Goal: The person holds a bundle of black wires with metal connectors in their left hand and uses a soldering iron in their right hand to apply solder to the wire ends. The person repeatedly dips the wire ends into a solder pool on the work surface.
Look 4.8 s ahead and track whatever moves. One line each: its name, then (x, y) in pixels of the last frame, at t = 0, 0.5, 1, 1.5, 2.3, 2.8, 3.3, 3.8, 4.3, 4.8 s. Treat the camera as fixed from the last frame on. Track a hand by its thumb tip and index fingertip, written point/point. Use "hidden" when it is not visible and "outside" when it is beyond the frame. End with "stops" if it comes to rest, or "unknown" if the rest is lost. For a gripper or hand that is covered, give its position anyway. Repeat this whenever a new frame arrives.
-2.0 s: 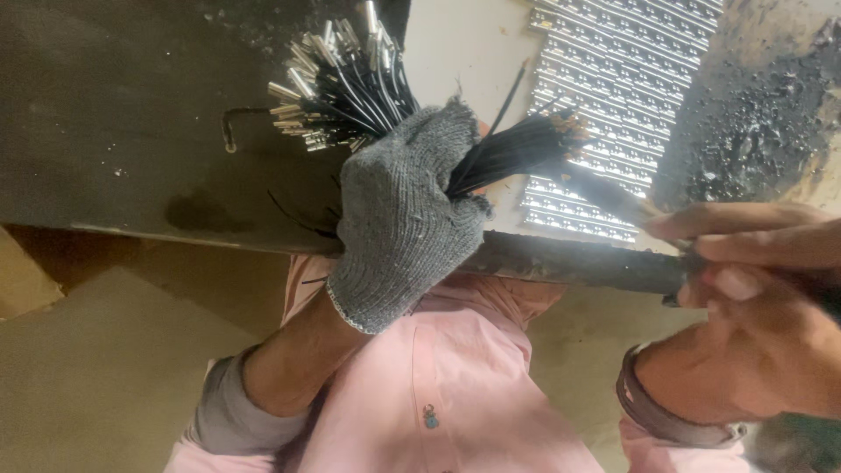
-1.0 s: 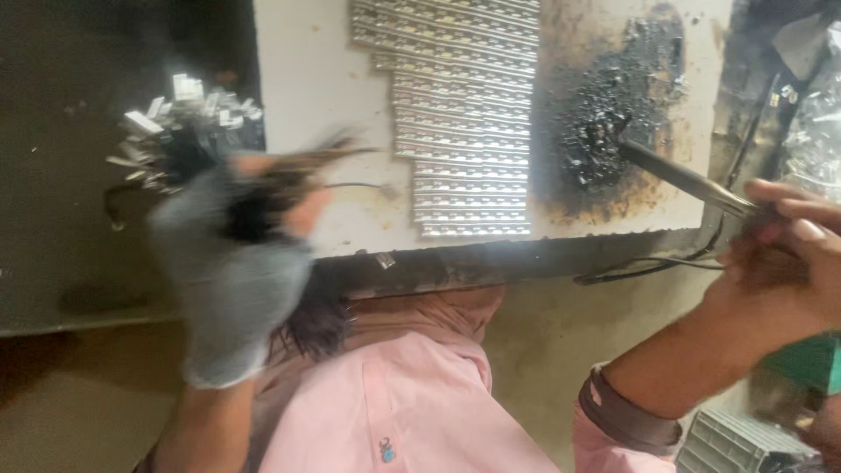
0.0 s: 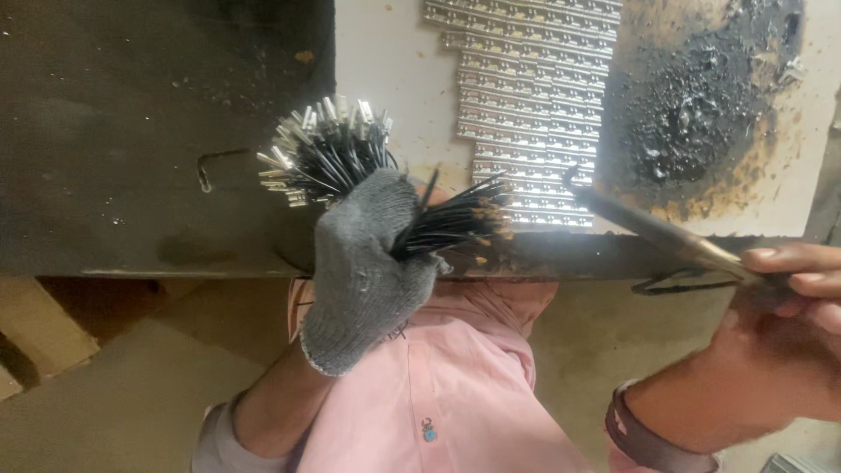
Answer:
soldering iron with red and black handle: (749, 276) (713, 292) (703, 289) (697, 291) (679, 285) (618, 345) (724, 269) outside (838, 247) (838, 237)
black wire bundle with metal connectors: (335, 164) (274, 141) (287, 169) (294, 172) (343, 177) (347, 177) (346, 178) (226, 121) (262, 136) (282, 155)
black wire bundle with bare copper ends: (427, 233) (387, 211) (380, 225) (397, 233) (452, 237) (459, 237) (458, 234) (200, 200) (332, 194) (372, 205)
left hand: (428, 229)/(443, 205) (389, 183)/(403, 158) (382, 225)/(392, 202) (401, 221)/(412, 196) (447, 233)/(449, 213) (456, 240)/(453, 213) (454, 245)/(453, 209) (297, 184)/(287, 180) (360, 169)/(347, 169) (388, 183)/(389, 184)
right hand: (773, 293)/(799, 295) (744, 296)/(777, 310) (743, 294)/(761, 298) (745, 294)/(754, 303) (723, 293)/(725, 294) (618, 372)/(602, 351) (811, 307)/(803, 294) outside outside outside

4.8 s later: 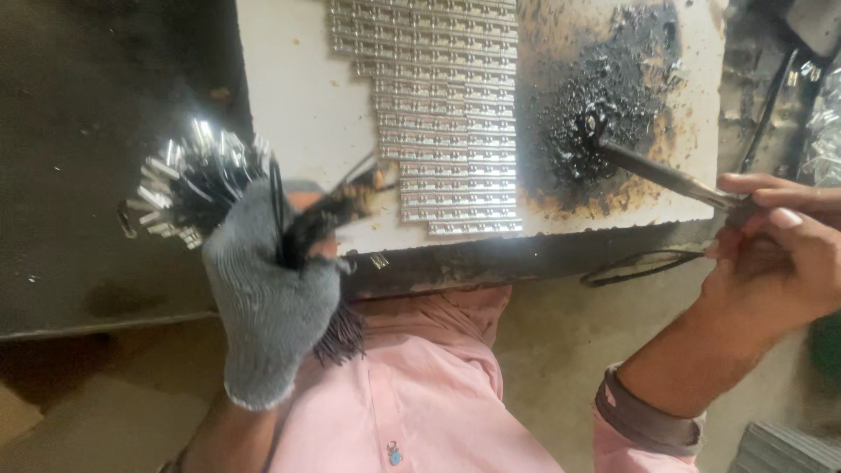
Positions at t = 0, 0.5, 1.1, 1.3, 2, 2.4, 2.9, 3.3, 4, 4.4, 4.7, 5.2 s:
soldering iron with red and black handle: (740, 210) (716, 214) (662, 203) (661, 200) (685, 212) (650, 266) (589, 264) (573, 264) (686, 254) (752, 239) (750, 215) (746, 194)
black wire bundle with metal connectors: (208, 191) (252, 196) (254, 210) (254, 207) (258, 196) (276, 181) (292, 179) (297, 173) (292, 179) (235, 173) (82, 138) (202, 173)
black wire bundle with bare copper ends: (309, 230) (343, 237) (338, 253) (339, 250) (339, 241) (366, 223) (399, 216) (408, 215) (403, 218) (289, 249) (187, 185) (300, 218)
left hand: (323, 207)/(324, 208) (341, 237)/(344, 236) (346, 239)/(347, 227) (350, 241)/(351, 233) (356, 238)/(359, 223) (371, 221)/(376, 219) (396, 233)/(377, 216) (406, 234)/(389, 202) (399, 236)/(386, 208) (294, 213)/(284, 199) (219, 171)/(209, 167) (313, 200)/(312, 199)
right hand: (789, 227)/(762, 224) (754, 232)/(733, 229) (692, 216)/(676, 207) (691, 214)/(674, 204) (720, 222)/(697, 210) (695, 270)/(676, 284) (596, 245)/(600, 265) (589, 263)/(577, 266) (713, 279)/(697, 272) (801, 265)/(775, 258) (800, 223)/(779, 219) (803, 198)/(779, 203)

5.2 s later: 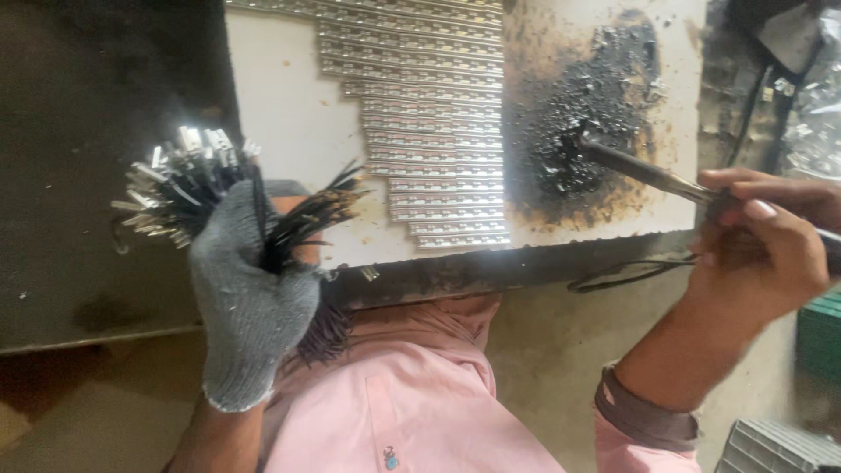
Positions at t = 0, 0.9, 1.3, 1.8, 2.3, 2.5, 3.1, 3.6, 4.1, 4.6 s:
soldering iron with red and black handle: (723, 206) (493, 272) (453, 280) (656, 242) (711, 214) (715, 205) (627, 247) (515, 251) (502, 239) (491, 240)
black wire bundle with metal connectors: (195, 191) (229, 190) (238, 187) (237, 187) (83, 178) (181, 202) (209, 183) (237, 180) (252, 176) (261, 174)
black wire bundle with bare copper ends: (292, 233) (348, 219) (360, 214) (359, 216) (207, 219) (294, 223) (314, 214) (357, 203) (383, 197) (392, 196)
left hand: (304, 215)/(303, 213) (342, 229)/(344, 206) (355, 235)/(346, 204) (352, 229)/(343, 209) (210, 195)/(220, 176) (307, 210)/(302, 199) (342, 207)/(335, 210) (365, 208)/(357, 194) (380, 219)/(367, 194) (387, 220)/(375, 184)
right hand: (775, 212)/(753, 216) (570, 244)/(596, 251) (558, 271)/(571, 275) (715, 243)/(709, 238) (775, 223)/(753, 217) (771, 209)/(743, 200) (682, 244)/(682, 237) (600, 231)/(622, 233) (568, 226)/(611, 220) (579, 239)/(590, 236)

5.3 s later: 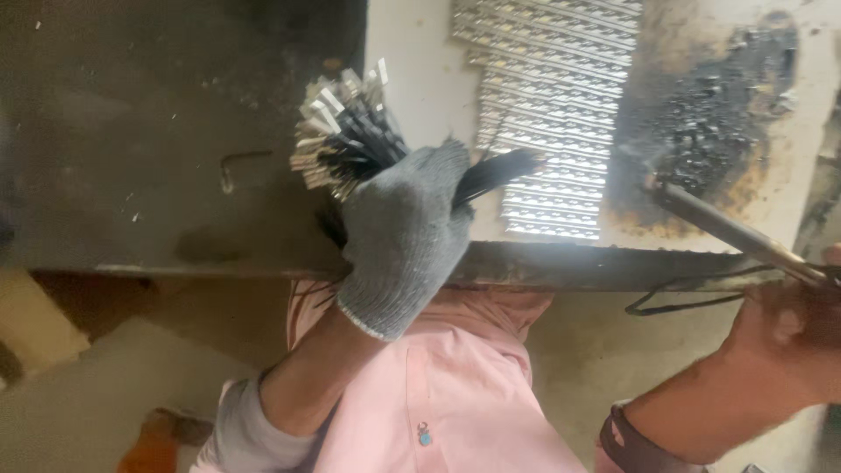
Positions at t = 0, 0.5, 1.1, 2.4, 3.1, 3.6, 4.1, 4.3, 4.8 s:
soldering iron with red and black handle: (812, 273) outside hidden hidden outside stops
black wire bundle with metal connectors: (352, 138) (295, 137) (273, 149) (431, 197) (586, 386) outside hidden hidden hidden
black wire bundle with bare copper ends: (482, 180) (292, 196) (258, 214) (280, 326) (190, 175) (138, 87) (225, 91) (481, 122) outside
left hand: (464, 194)/(461, 172) (370, 169)/(353, 160) (303, 197)/(312, 184) (249, 281)/(273, 266) unknown
right hand: outside/(837, 275) outside (765, 246)/(721, 239) (422, 248)/(393, 244) (623, 472)/(582, 398) outside (737, 256)/(824, 178) (444, 282)/(450, 166) (446, 271)/(453, 254)

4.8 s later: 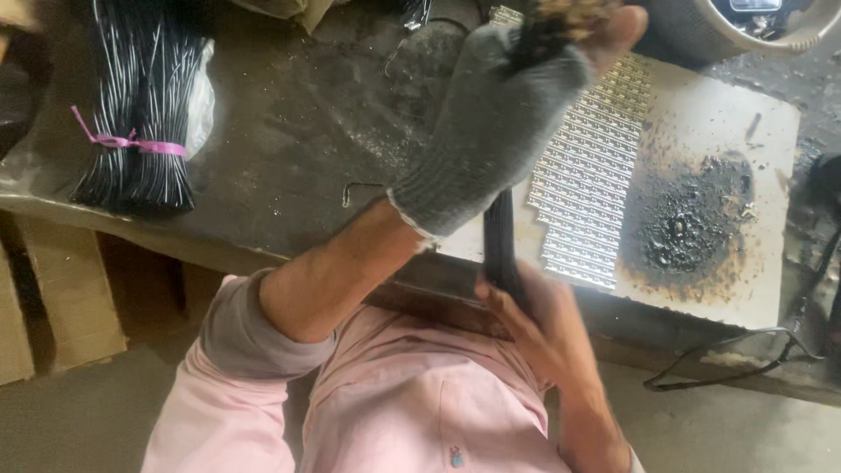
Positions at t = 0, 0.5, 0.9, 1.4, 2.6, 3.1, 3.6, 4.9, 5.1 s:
black wire bundle with bare copper ends: (523, 85) (699, 197) (594, 241) (556, 102) (384, 134) (383, 148) (405, 179) (413, 187) (418, 187)
left hand: (598, 53)/(595, 80) (625, 209)/(614, 205) (574, 220)/(556, 215) (637, 95)/(597, 97) (407, 127)/(401, 138) (412, 147)/(407, 142) (429, 184)/(431, 184) (436, 198)/(438, 194) (446, 195)/(441, 198)
right hand: (488, 289)/(493, 280) (488, 181)/(486, 182) (464, 189)/(469, 186) (471, 227)/(448, 235) (501, 310)/(498, 285) (524, 253)/(518, 236) (526, 232)/(522, 213) outside outside

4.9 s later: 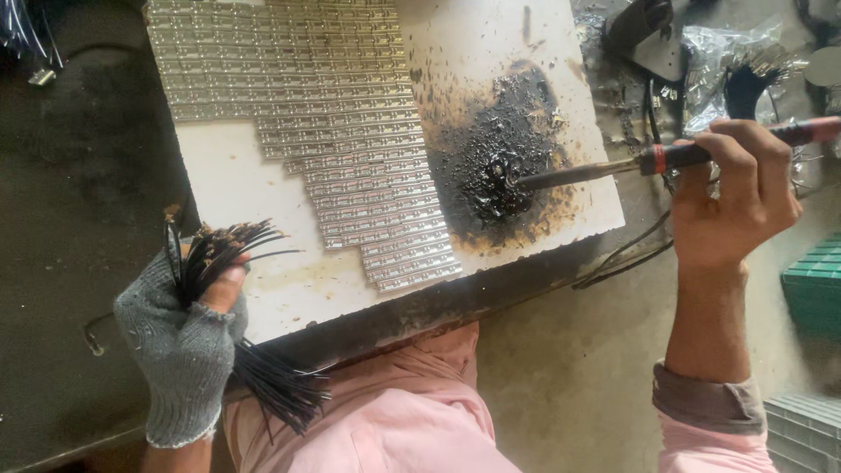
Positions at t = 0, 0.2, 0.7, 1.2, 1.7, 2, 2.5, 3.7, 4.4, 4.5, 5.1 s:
soldering iron with red and black handle: (664, 159) (659, 149) (638, 219) (637, 217) (639, 200) (650, 181) (502, 232) (659, 205) (654, 203) (636, 209) (554, 232)
black wire bundle with bare copper ends: (200, 273) (203, 273) (208, 277) (218, 270) (231, 276) (251, 269) (274, 250) (115, 279) (267, 247) (268, 246) (274, 241)
left hand: (237, 268)/(239, 261) (244, 262)/(243, 266) (249, 259)/(245, 254) (265, 249)/(249, 262) (275, 251)/(261, 255) (285, 248)/(273, 242) (295, 236)/(277, 252) (149, 245)/(139, 252) (291, 238)/(300, 222) (296, 236)/(302, 227) (297, 231)/(300, 224)
right hand: (703, 149)/(703, 155) (676, 154)/(693, 122) (612, 207)/(639, 189) (644, 207)/(637, 191) (654, 189)/(648, 203) (656, 187)/(660, 193) (491, 221)/(498, 224) (701, 211)/(681, 216) (676, 207)/(659, 206) (657, 214)/(642, 215) (579, 219)/(573, 226)

